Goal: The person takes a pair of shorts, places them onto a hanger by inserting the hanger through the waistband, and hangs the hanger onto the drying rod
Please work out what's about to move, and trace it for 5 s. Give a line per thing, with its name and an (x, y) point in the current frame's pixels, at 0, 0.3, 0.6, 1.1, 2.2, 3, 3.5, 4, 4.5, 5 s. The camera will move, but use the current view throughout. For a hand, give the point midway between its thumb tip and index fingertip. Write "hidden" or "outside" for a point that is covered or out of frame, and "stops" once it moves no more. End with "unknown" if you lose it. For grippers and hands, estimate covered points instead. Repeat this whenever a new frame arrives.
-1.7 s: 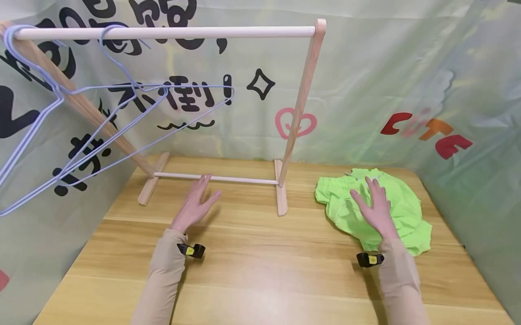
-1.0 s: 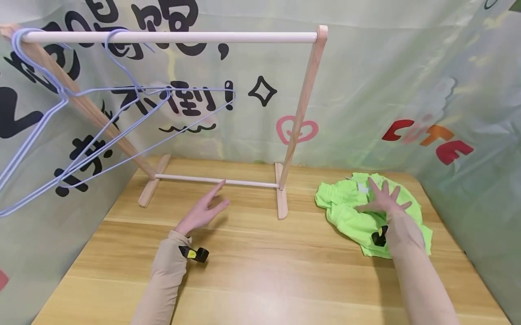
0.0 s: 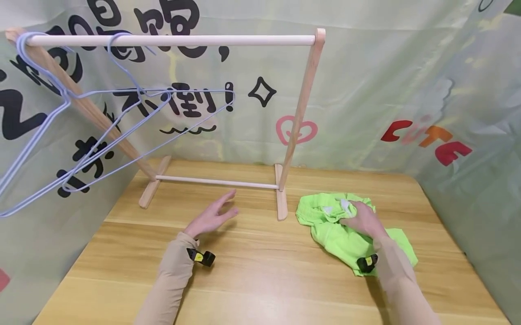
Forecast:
neon green shorts: (348, 234) (331, 226) (310, 213) (280, 221) (278, 226) (277, 222) (275, 192) (277, 186) (275, 224) (272, 227)
left hand: (240, 200) (252, 202) (273, 198) (264, 195) (254, 190) (230, 186) (212, 141) (214, 135) (228, 197) (235, 198)
right hand: (348, 212) (340, 205) (326, 197) (298, 203) (308, 202) (342, 189) (368, 148) (363, 160) (334, 199) (330, 198)

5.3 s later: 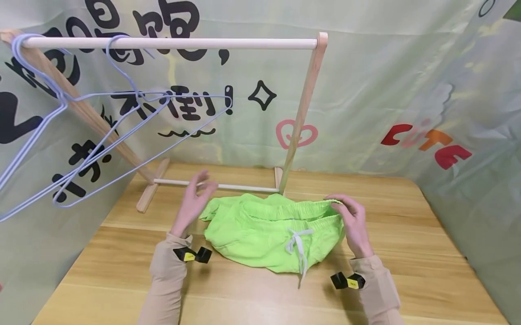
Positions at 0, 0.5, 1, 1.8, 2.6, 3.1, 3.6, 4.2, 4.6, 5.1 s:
light blue wire hanger: (139, 100) (139, 100) (139, 100) (150, 100) (189, 105) (191, 105) (190, 106) (211, 106) (218, 104) (223, 104)
left hand: (216, 177) (161, 161) (131, 168) (132, 170) (155, 165) (142, 170) (126, 173) (137, 165) (143, 168) (141, 172)

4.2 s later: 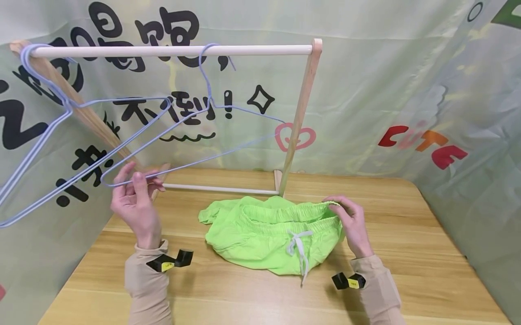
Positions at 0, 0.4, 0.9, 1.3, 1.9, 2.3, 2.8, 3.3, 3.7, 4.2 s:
light blue wire hanger: (211, 110) (218, 108) (223, 108) (217, 99) (203, 95) (199, 100) (196, 110) (192, 117) (191, 121) (194, 125)
left hand: (140, 168) (146, 171) (143, 175) (142, 176) (131, 181) (120, 185) (111, 187) (100, 190) (95, 191) (93, 191)

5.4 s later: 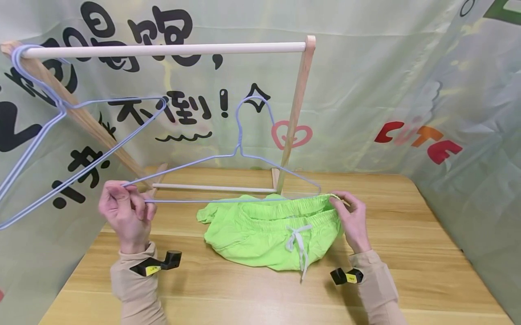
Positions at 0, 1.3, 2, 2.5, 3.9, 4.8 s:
light blue wire hanger: (239, 156) (273, 169) (285, 172) (294, 172) (317, 191) (320, 191)
left hand: (127, 187) (169, 184) (185, 186) (195, 188) (230, 197) (228, 189)

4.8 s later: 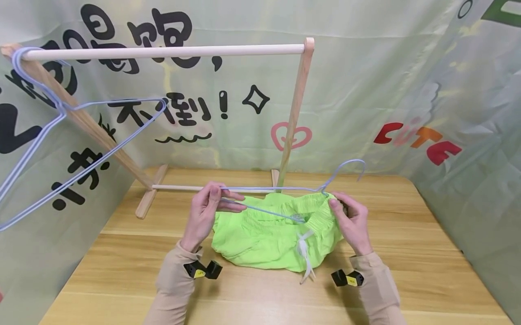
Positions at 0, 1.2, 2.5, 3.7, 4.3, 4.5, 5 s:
neon green shorts: (278, 232) (280, 233) (282, 222) (281, 216) stops
light blue wire hanger: (319, 192) (334, 187) (338, 185) (336, 187) (331, 189) stops
left hand: (228, 190) (261, 227) (234, 197) (222, 185) stops
right hand: (334, 198) (350, 195) (355, 194) (352, 196) (348, 198) stops

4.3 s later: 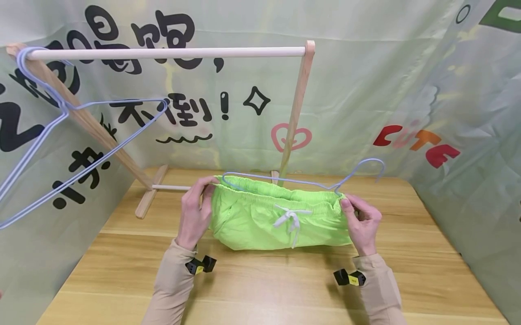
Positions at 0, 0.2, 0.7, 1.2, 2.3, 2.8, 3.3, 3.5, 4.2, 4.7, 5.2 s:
neon green shorts: (281, 216) (281, 216) (281, 216) (279, 217) (282, 228) (283, 230) (281, 229) (281, 226) (281, 218) (280, 217) (277, 221)
light blue wire hanger: (331, 190) (329, 191) (328, 191) (323, 195) (306, 201) (301, 202) (297, 198) (291, 194) (277, 180) (281, 180) (285, 181)
left hand: (219, 185) (219, 185) (220, 185) (220, 186) (244, 198) (256, 199) (251, 202) (244, 199) (224, 191) (223, 195) (220, 210)
right hand: (347, 199) (348, 199) (346, 201) (341, 202) (324, 208) (321, 209) (322, 207) (326, 205) (339, 198) (344, 198) (347, 197)

